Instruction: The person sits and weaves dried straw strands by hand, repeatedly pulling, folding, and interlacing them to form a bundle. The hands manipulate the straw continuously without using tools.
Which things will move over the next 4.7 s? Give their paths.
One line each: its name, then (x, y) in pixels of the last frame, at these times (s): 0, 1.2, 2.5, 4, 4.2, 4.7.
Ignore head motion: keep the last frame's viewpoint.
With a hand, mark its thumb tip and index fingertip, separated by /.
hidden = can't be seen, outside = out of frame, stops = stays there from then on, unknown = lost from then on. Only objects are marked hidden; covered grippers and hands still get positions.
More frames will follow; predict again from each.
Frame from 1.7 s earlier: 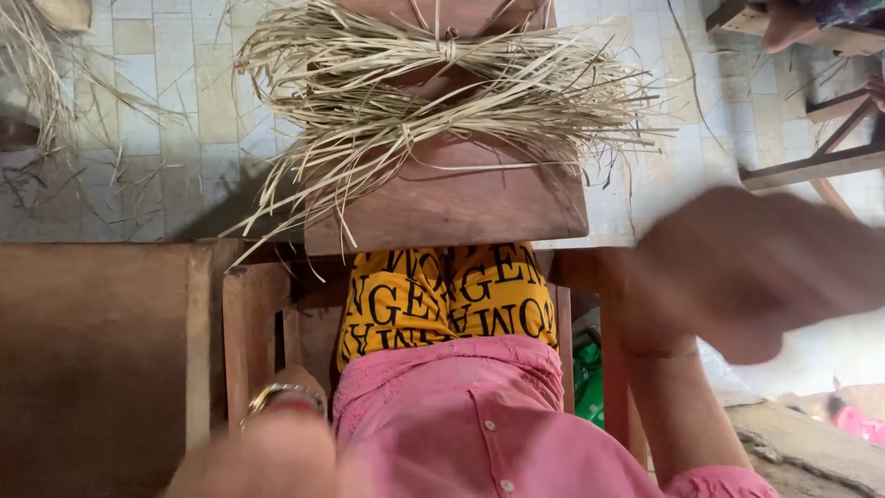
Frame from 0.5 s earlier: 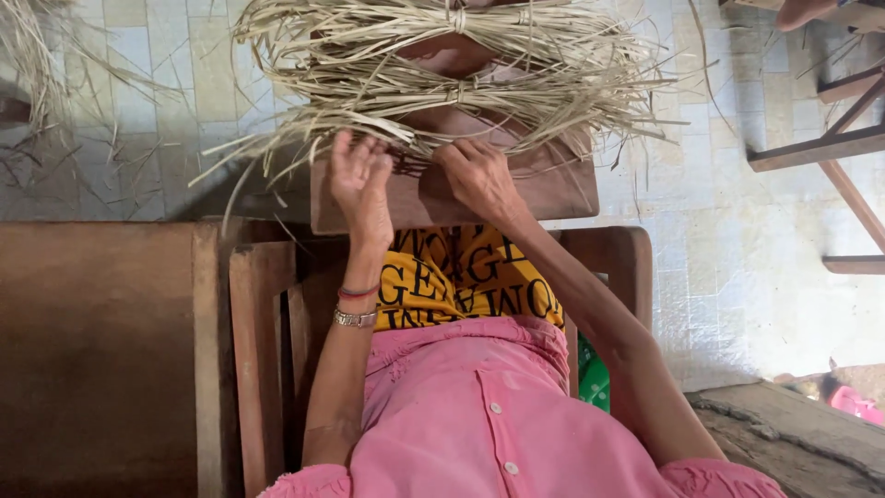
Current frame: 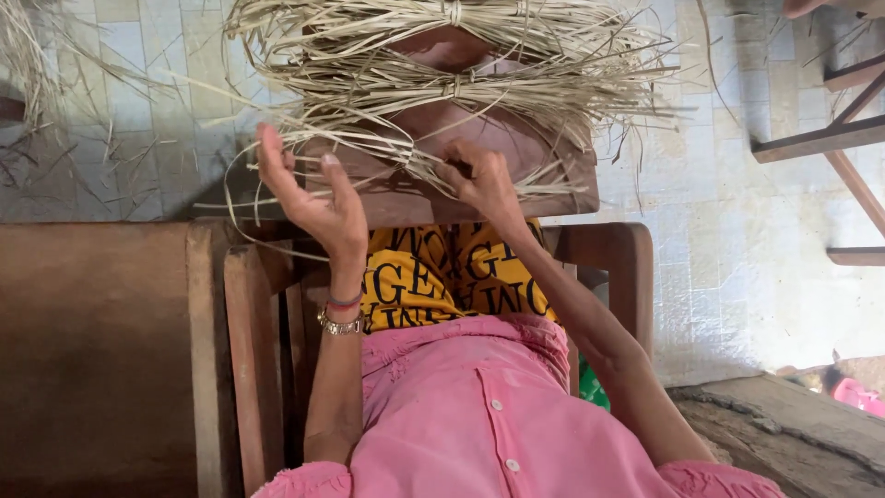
large tied straw bundle: (454, 12) (454, 12) (454, 12) (443, 12) (470, 41) (496, 73)
medium tied straw bundle: (456, 87) (461, 83) (478, 127) (487, 140) stops
small partly woven straw bundle: (409, 154) (432, 186) stops
left hand: (323, 156)/(262, 130) (486, 118)/(468, 75) (478, 187)/(472, 149) (492, 181)/(478, 150) (485, 173)/(471, 137) (452, 160)/(455, 137)
right hand: (439, 173)/(438, 159) (522, 208)/(507, 188) (359, 109)/(363, 108) (422, 18)/outside (445, 50)/(453, 23) (476, 80)/(488, 63)

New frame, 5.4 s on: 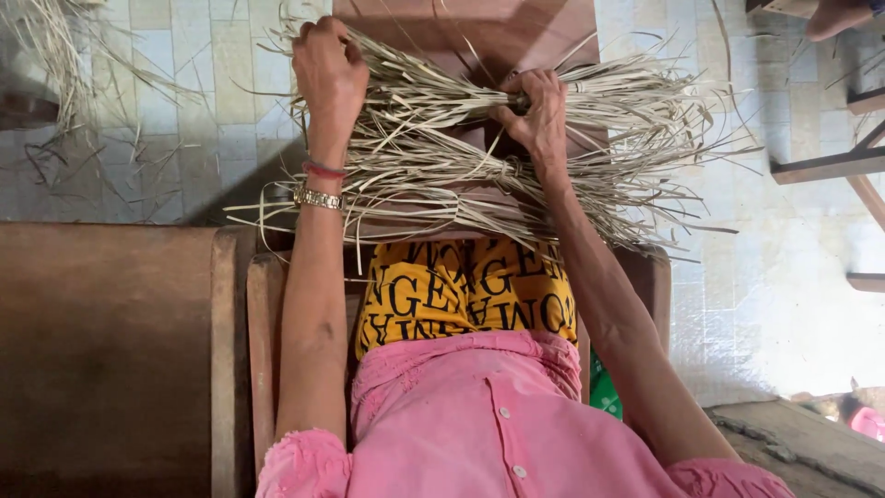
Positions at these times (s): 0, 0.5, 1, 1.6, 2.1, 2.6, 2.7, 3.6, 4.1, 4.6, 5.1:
single straw strand: hidden hidden (386, 54) (399, 119) (410, 178) (445, 204) (446, 206) (580, 124) (529, 201) (476, 216) hidden
left hand: (352, 51)/(347, 37) (351, 57)/(368, 56) (341, 49)/(345, 42) (78, 78)/(102, 89) (401, 184)/(403, 184) (442, 203)/(443, 211) (447, 204)/(448, 219) (463, 275)/(453, 289) (487, 250)/(480, 263) (467, 225)/(467, 230) (428, 169)/(432, 180)
right hand: (496, 106)/(507, 93) (495, 105)/(506, 93) (495, 103)/(506, 91) (494, 105)/(505, 74) (434, 179)/(417, 168) (445, 192)/(426, 189) (448, 189)/(431, 188) outside/(709, 5) (580, 131)/(564, 110) (482, 220)/(491, 227) (507, 202)/(509, 211)

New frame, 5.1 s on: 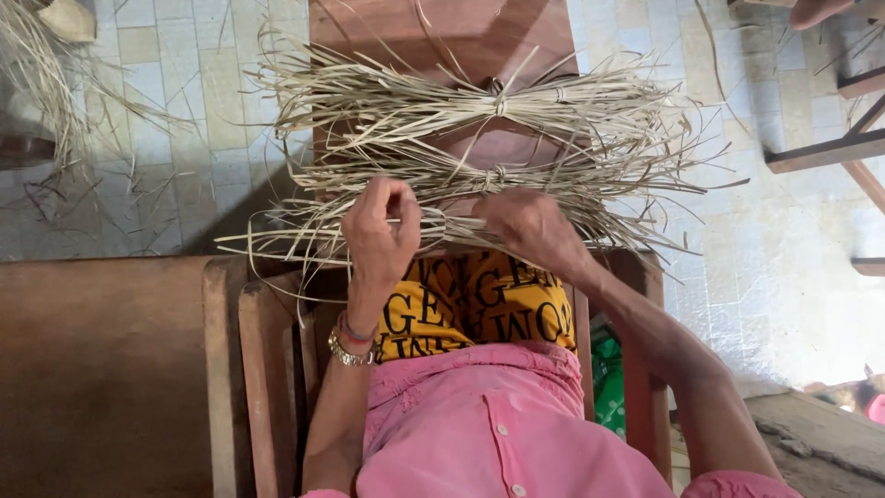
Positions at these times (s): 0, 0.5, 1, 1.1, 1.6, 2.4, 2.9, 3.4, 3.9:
left hand: (407, 193)/(411, 204) (442, 73)/(434, 61) (467, 69)/(467, 66) (473, 71)/(478, 69) (480, 67)/(459, 89) (480, 65)/(485, 68) (453, 88)/(466, 81) (444, 96)/(451, 81) (440, 65)/(423, 75)
right hand: (489, 219)/(491, 229) (518, 180)/(497, 184) (511, 172)/(495, 175) (512, 171)/(496, 174) (510, 166)/(497, 167) (536, 137)/(528, 129) (530, 135)/(524, 131) stops

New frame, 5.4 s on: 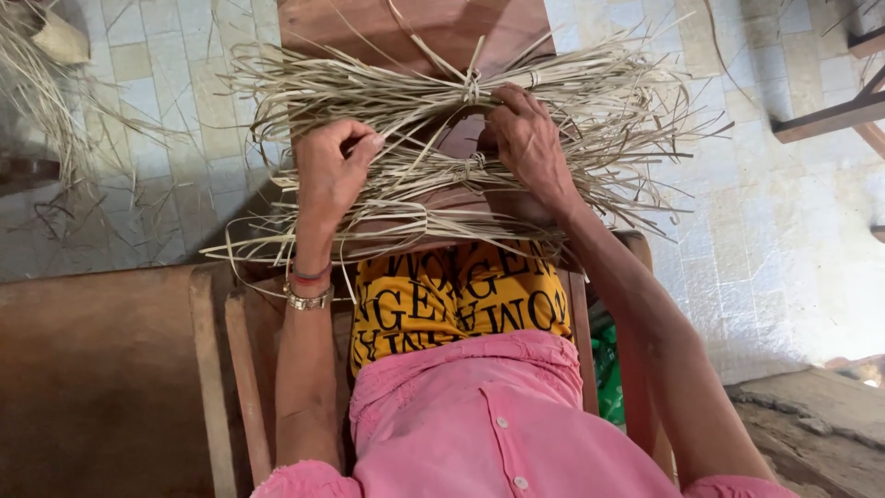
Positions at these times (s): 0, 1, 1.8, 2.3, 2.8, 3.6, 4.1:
single straw strand: (397, 130) (365, 119) (157, 127) (407, 192) (455, 207) (453, 196) (484, 144)
left hand: (380, 137)/(381, 147) (360, 121)/(348, 116) (146, 138)/(127, 137) (389, 196)/(379, 196) (450, 216)/(446, 216) (343, 320)/(326, 311) (354, 213)/(306, 191)
right hand: (496, 120)/(496, 125) (497, 118)/(495, 123) (496, 119)/(496, 123) (456, 194)/(444, 175) (455, 201)/(453, 201) (547, 97)/(542, 104) (504, 149)/(496, 154)

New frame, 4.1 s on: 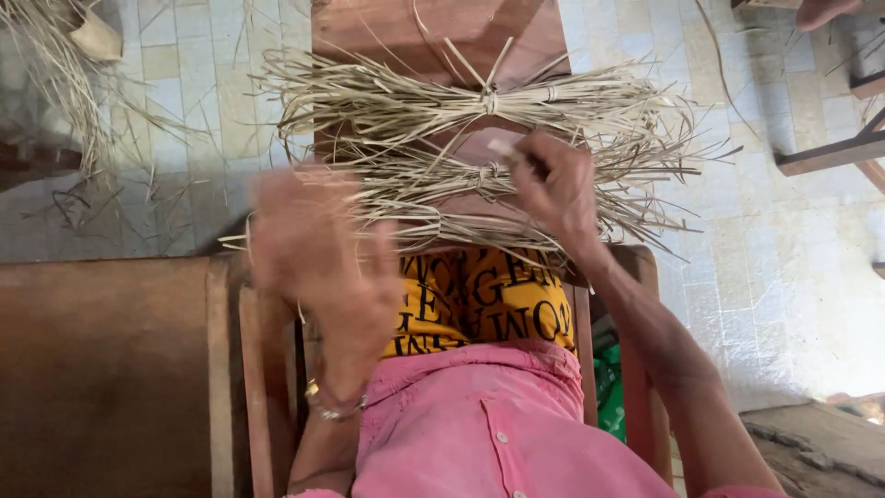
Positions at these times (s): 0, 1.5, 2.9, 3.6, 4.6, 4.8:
small partly woven straw bundle: (438, 225) (438, 222) (432, 217) (425, 220) stops
single straw strand: (503, 149) (476, 161) (437, 213) (435, 203) (432, 206) hidden
left hand: (381, 202)/(340, 176) (432, 243)/(427, 236) (422, 231)/(420, 222) (415, 229)/(415, 227) stops
right hand: (522, 155)/(513, 160) (476, 175)/(463, 183) (441, 217)/(436, 215) (445, 212)/(437, 214) (442, 199)/(441, 201) (451, 203)/(444, 209)

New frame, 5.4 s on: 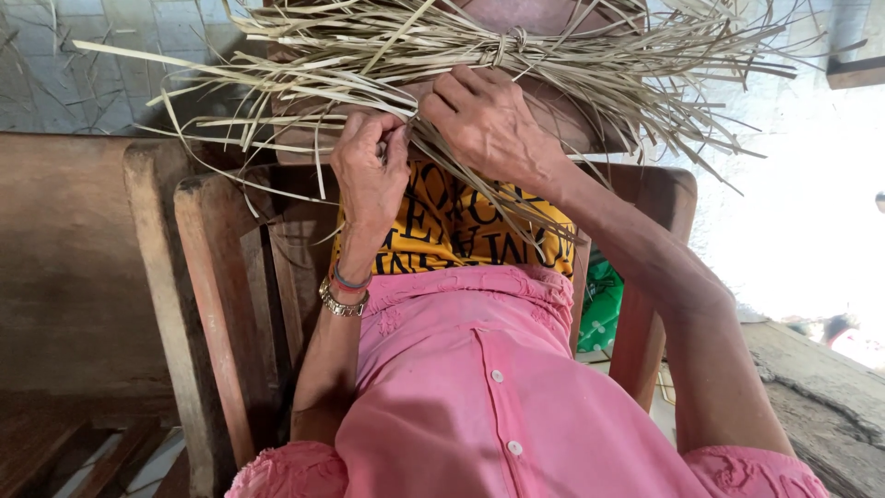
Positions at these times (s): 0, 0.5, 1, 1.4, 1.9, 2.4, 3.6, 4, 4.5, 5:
small partly woven straw bundle: (413, 118) (407, 113) (390, 116) (397, 121) (404, 119) (406, 112) (400, 110) stops
left hand: (401, 128)/(403, 127) (395, 126)/(397, 127) (401, 123)/(383, 121) (388, 126)/(386, 113) (394, 113)/(391, 114) (391, 107)/(386, 114) (414, 112)/(393, 115) (401, 103)/(395, 116) (399, 116)/(398, 109) (405, 110)/(394, 100)
right hand: (435, 99)/(431, 105) (432, 68)/(437, 78) (393, 112)/(384, 98) (401, 120)/(406, 121) (407, 127)/(410, 125) (421, 118)/(427, 113) (415, 82)/(408, 83) (407, 90)/(392, 74) (404, 85)/(404, 76) (397, 78)/(414, 77)

